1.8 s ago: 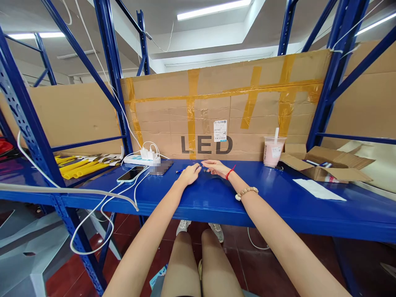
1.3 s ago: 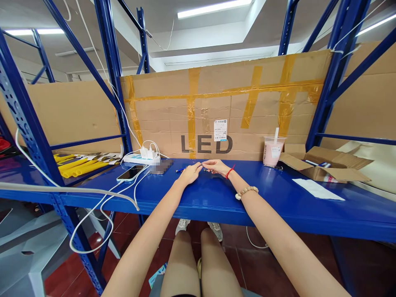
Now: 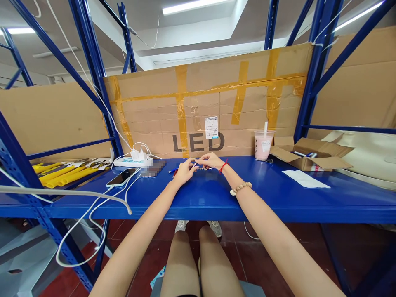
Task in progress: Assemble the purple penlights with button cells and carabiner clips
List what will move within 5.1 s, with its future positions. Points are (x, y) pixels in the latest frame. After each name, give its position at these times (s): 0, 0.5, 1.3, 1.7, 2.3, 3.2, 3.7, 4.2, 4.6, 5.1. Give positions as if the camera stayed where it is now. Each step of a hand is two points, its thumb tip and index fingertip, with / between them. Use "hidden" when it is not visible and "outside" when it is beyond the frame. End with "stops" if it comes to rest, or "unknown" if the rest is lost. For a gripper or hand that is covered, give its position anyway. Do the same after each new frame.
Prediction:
right hand: (194, 162)/(197, 165) (196, 161)/(197, 162) (195, 165)/(197, 166) (197, 166)/(199, 170) (198, 171)/(201, 172) stops

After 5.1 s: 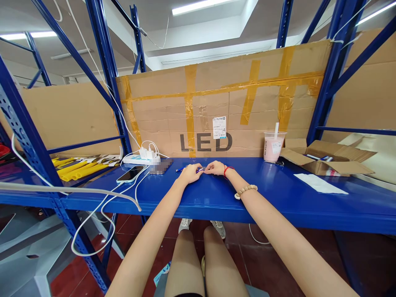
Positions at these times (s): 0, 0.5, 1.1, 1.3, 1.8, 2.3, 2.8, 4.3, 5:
left hand: (203, 171)/(202, 169) (203, 170)/(203, 169) (202, 169)/(202, 168) (202, 169)/(202, 168) (198, 164)/(201, 164) stops
right hand: (204, 171)/(208, 172) (204, 171)/(208, 172) (204, 171)/(207, 172) (204, 169)/(207, 171) (200, 163)/(202, 163) (200, 163)/(202, 164) (200, 162)/(203, 164) (201, 165)/(203, 165) (200, 166)/(203, 165)

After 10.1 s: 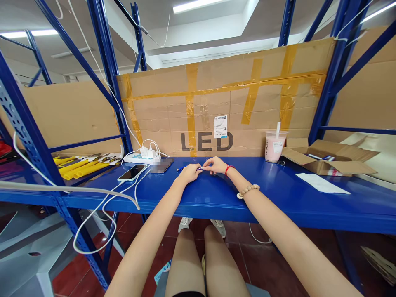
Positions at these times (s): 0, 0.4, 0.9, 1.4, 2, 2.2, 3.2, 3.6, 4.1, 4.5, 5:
left hand: (202, 171)/(201, 170) (202, 171)/(201, 170) (203, 170)/(204, 171) (203, 167)/(205, 168) (203, 165)/(204, 167) (203, 164)/(204, 166) (203, 161)/(206, 165) (209, 165)/(210, 170) (208, 164)/(209, 168) stops
right hand: (201, 168)/(203, 168) (201, 169)/(203, 169) (201, 169)/(205, 169) (201, 168)/(204, 167) (201, 162)/(203, 163) (200, 162)/(202, 163) (204, 162)/(204, 163) (208, 167)/(209, 167) stops

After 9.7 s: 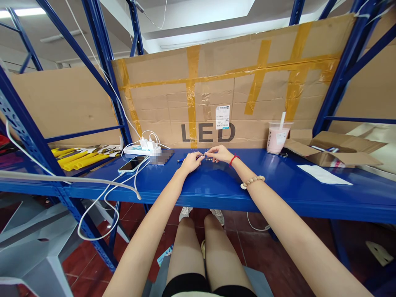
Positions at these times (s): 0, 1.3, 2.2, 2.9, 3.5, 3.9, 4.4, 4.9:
purple penlight: (202, 156) (202, 156) (198, 153) (199, 150) (200, 147) (202, 149) (204, 155) (205, 160)
left hand: (204, 157)/(205, 158) (206, 157)/(203, 158) (201, 152)/(204, 153) (204, 149)/(205, 152) (203, 147)/(204, 150) (203, 149)/(205, 154) (206, 155)/(210, 160) (205, 160)/(207, 165)
right hand: (203, 155)/(205, 156) (204, 156)/(204, 156) (201, 152)/(201, 152) (204, 150)/(202, 149) (204, 146)/(206, 148) (204, 146)/(206, 149) (207, 154)/(210, 156) (207, 156)/(212, 164)

